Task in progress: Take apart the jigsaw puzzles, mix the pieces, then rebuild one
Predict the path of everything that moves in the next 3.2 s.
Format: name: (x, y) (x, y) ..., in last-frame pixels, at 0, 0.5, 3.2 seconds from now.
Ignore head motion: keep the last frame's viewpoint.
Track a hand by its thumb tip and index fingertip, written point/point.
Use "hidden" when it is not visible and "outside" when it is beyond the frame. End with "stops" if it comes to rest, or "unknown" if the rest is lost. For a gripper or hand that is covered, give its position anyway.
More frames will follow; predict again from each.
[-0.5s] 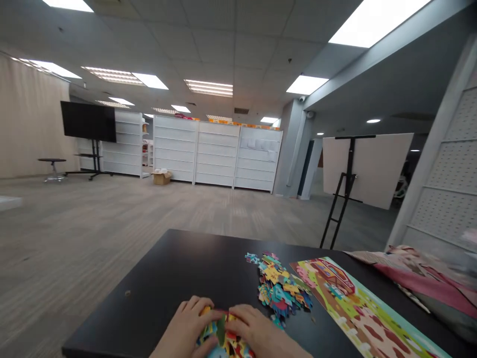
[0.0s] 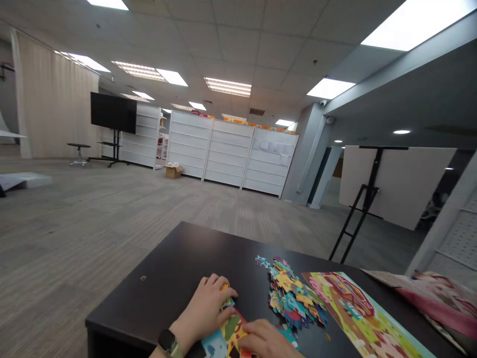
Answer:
pile of loose puzzle pieces: (291, 296) (291, 296) (277, 306)
left hand: (234, 312)/(239, 301) (210, 306)/(221, 300) (268, 316)/(271, 290)
right hand: outside/(237, 349) (252, 357)/(237, 324) (293, 312)/(284, 283)

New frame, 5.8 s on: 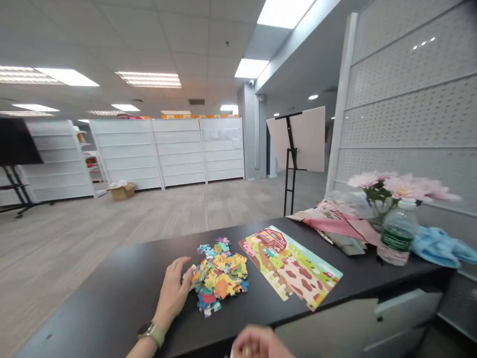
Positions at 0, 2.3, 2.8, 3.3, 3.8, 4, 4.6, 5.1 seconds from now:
farm jigsaw puzzle: (288, 264) (275, 252) (275, 254) (271, 251) stops
light blue puzzle section: hidden (308, 254) (304, 247) (305, 241) (218, 259) (225, 259) (216, 262) (216, 262)
right hand: (237, 329)/(237, 318) (307, 247)/(309, 254) (306, 246)/(309, 251) (294, 228)/(299, 236) (219, 252)/(225, 256) (225, 256)/(228, 254) (216, 235)/(217, 235) (294, 260)/(306, 264)

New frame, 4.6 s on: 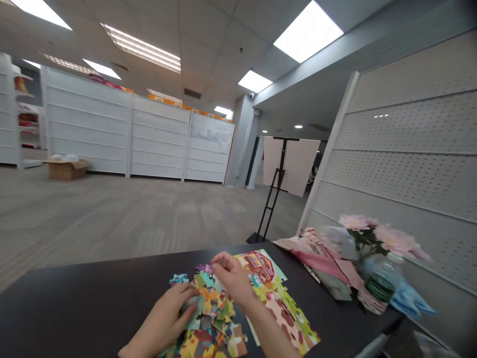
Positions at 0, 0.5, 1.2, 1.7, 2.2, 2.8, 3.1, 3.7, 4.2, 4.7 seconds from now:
cow-patterned puzzle section: hidden (275, 325) (275, 325) (275, 325) (289, 322) (293, 314) (301, 306) (202, 298) (204, 313) (204, 313)
left hand: (195, 300)/(200, 297) (188, 290)/(187, 284) (187, 292)/(190, 294) (191, 314)/(197, 311) (192, 307)/(197, 299) (188, 308)/(192, 303) (189, 306)/(194, 301) (192, 303)/(196, 285) (185, 296)/(186, 300) (180, 281)/(178, 288)
right hand: (206, 272)/(205, 269) (289, 307)/(300, 312) (279, 288)/(280, 288) (215, 273)/(211, 278) (295, 332)/(298, 324) (305, 308)/(306, 312) (307, 299)/(305, 294) (212, 285)/(209, 279) (232, 280)/(230, 270) (247, 296)/(247, 277)

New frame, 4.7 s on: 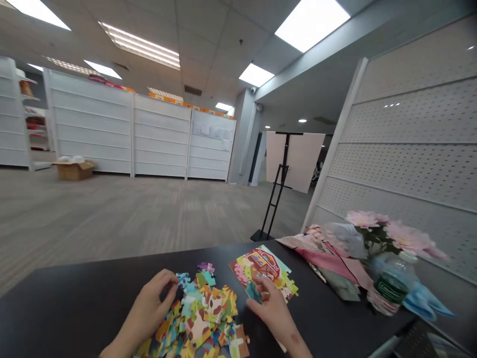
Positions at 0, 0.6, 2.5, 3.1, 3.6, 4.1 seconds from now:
farm jigsaw puzzle: (265, 276) (265, 276) (277, 314) (273, 317) (265, 302) (267, 307)
left hand: (179, 281)/(178, 288) (196, 342)/(207, 317) (230, 347)/(240, 331) (304, 354)/(287, 310) unknown
right hand: (249, 296)/(249, 277) (254, 306)/(247, 292) (289, 332)/(280, 322) (275, 272)/(279, 276) (272, 273)/(273, 273) (281, 259)/(285, 271)

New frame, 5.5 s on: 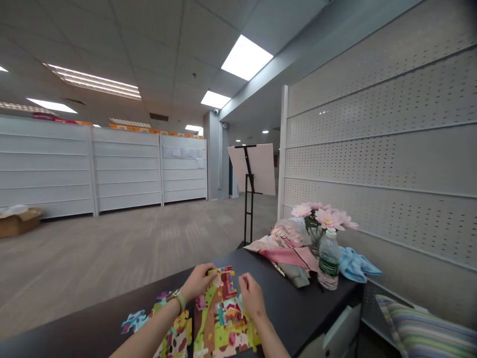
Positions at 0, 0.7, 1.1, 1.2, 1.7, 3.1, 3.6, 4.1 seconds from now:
pile of loose puzzle pieces: (164, 326) (164, 326) (164, 326) (164, 326) (164, 326) (164, 326) (170, 320) (168, 339)
farm jigsaw puzzle: (224, 313) (226, 318) (223, 320) (225, 319) (228, 301) (218, 318) (225, 323) (212, 327)
left hand: (221, 274)/(216, 277) (222, 265)/(218, 271) (222, 281)/(217, 288) (223, 288)/(217, 292) (221, 269)/(219, 274) (201, 320)/(209, 290) (197, 305)/(202, 294) outside/(161, 312)
right hand: (239, 278)/(238, 283) (235, 284)/(235, 280) (237, 284)/(232, 283) (236, 284)/(232, 284) (245, 275)/(239, 279) (210, 290)/(212, 286) (216, 277)/(219, 273) (206, 353)/(211, 307)

